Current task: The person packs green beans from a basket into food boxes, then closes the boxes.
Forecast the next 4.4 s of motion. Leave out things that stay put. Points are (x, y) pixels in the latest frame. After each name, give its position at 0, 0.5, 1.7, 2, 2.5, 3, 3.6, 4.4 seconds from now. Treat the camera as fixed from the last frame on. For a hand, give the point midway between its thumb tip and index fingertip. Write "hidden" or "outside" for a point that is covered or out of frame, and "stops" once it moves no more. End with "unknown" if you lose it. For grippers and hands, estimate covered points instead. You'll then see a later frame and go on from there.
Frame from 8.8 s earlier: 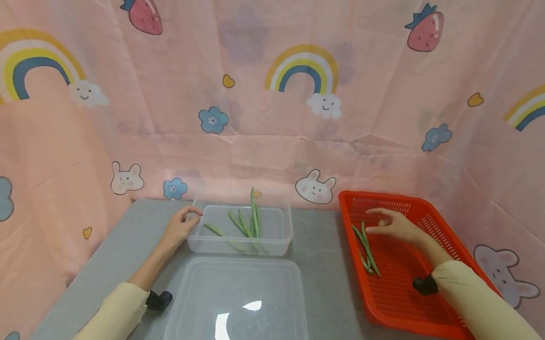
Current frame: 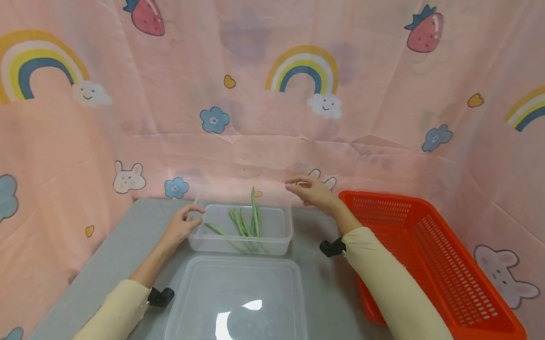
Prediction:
right hand: (294, 185) (323, 182) (374, 207) (374, 216) (367, 229) (363, 233) (366, 232) (371, 230)

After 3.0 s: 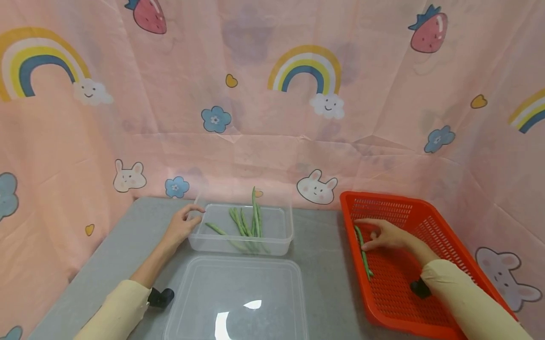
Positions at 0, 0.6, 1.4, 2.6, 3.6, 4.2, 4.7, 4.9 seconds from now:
green bean: (363, 249) (364, 250) (364, 249) (371, 228) (359, 200) (321, 197) (291, 197) (282, 196)
right hand: (364, 233) (368, 233) (372, 231) (377, 207) (368, 175) (329, 173) (300, 174) (291, 173)

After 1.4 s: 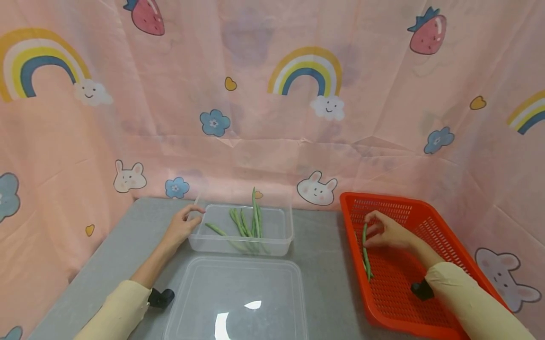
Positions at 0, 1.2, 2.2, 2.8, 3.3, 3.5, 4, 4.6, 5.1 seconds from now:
green bean: (364, 250) (370, 228) (359, 201) (321, 198) (291, 198) (282, 197) (271, 204) (251, 225) (251, 225)
right hand: (372, 232) (377, 207) (368, 176) (329, 174) (300, 175) (291, 174) (278, 179) (269, 188) (290, 184)

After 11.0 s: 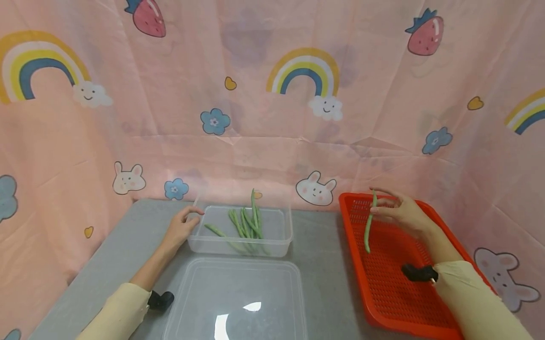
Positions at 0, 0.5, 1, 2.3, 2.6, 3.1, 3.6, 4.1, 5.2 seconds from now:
green bean: (370, 222) (365, 207) (339, 190) (259, 212) (259, 215) (269, 230) stops
left hand: (209, 214) (210, 215) (212, 217) (211, 216) (212, 217) (212, 217) (205, 210) (179, 216) (154, 230)
right hand: (378, 198) (374, 182) (346, 165) (265, 189) (266, 190) (279, 187) (328, 181) (368, 202) (377, 229)

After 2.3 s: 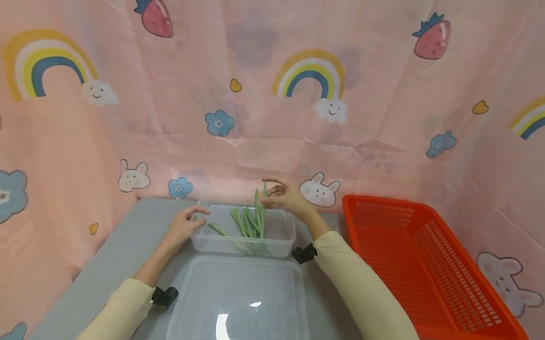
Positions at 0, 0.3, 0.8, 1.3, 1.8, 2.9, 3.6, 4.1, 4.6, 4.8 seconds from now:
green bean: (264, 212) (264, 215) (274, 230) stops
left hand: (215, 216) (216, 216) (216, 216) (210, 209) (184, 215) (158, 228) (191, 240) (202, 257) (208, 264) (211, 265)
right hand: (270, 189) (271, 191) (283, 188) (332, 182) (372, 204) (381, 231) (322, 224) (288, 230) (260, 245) (271, 254)

